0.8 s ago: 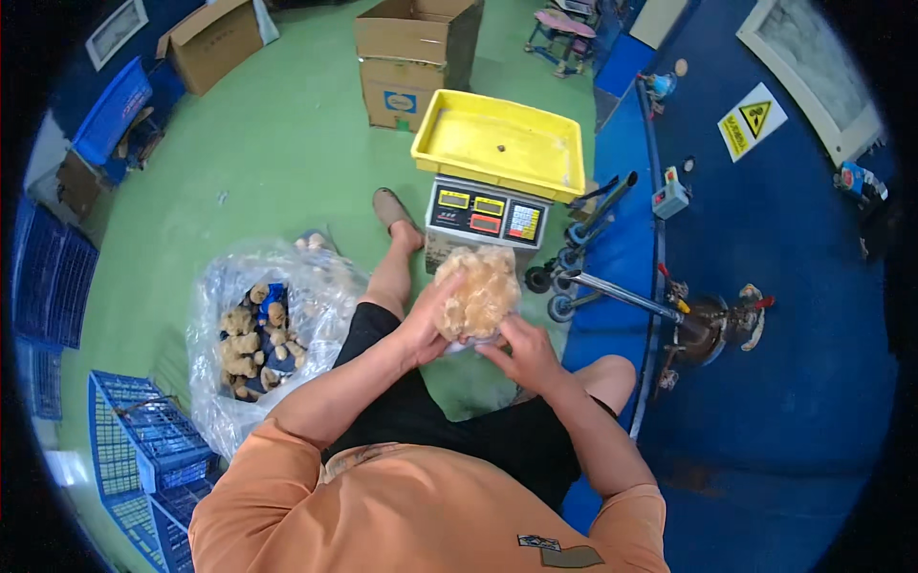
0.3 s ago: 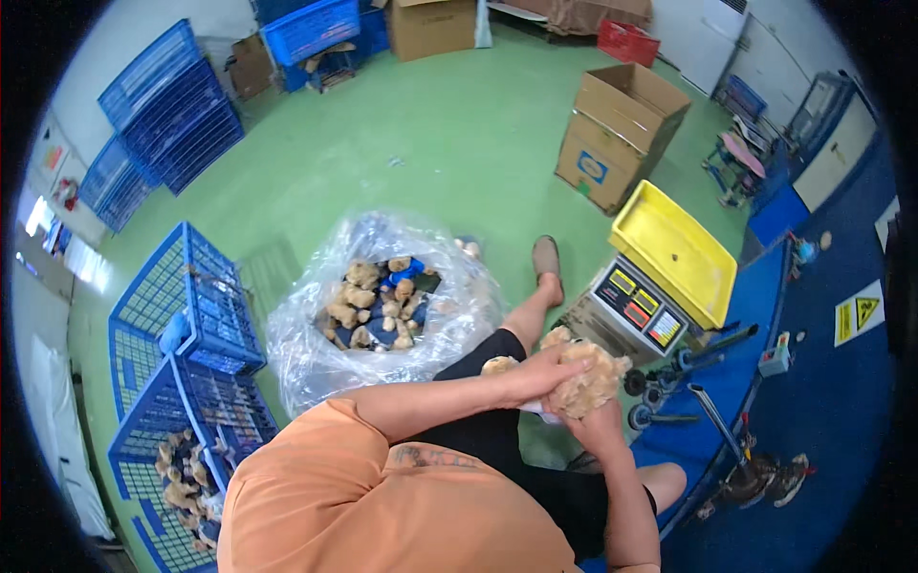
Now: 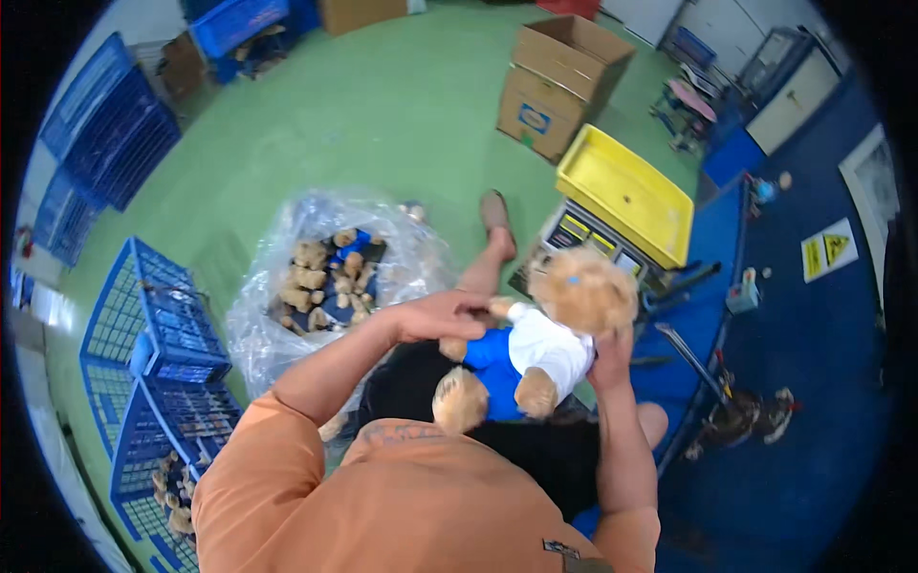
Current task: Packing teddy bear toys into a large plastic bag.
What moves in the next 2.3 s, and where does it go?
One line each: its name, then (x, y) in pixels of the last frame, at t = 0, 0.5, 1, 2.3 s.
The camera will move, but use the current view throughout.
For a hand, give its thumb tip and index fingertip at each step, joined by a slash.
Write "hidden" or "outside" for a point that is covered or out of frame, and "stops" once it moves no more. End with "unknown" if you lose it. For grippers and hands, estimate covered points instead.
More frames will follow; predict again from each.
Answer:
tan teddy bear in white shirt and blue shorts: (538, 341) (506, 312) (488, 296) hidden
left hand: (488, 326)/(499, 309) (503, 338)/(505, 293) (467, 321)/(468, 297) (367, 309)/(362, 303)
right hand: (597, 326)/(587, 300) (537, 340)/(539, 311) (494, 311)/(498, 294) (545, 379)/(541, 382)

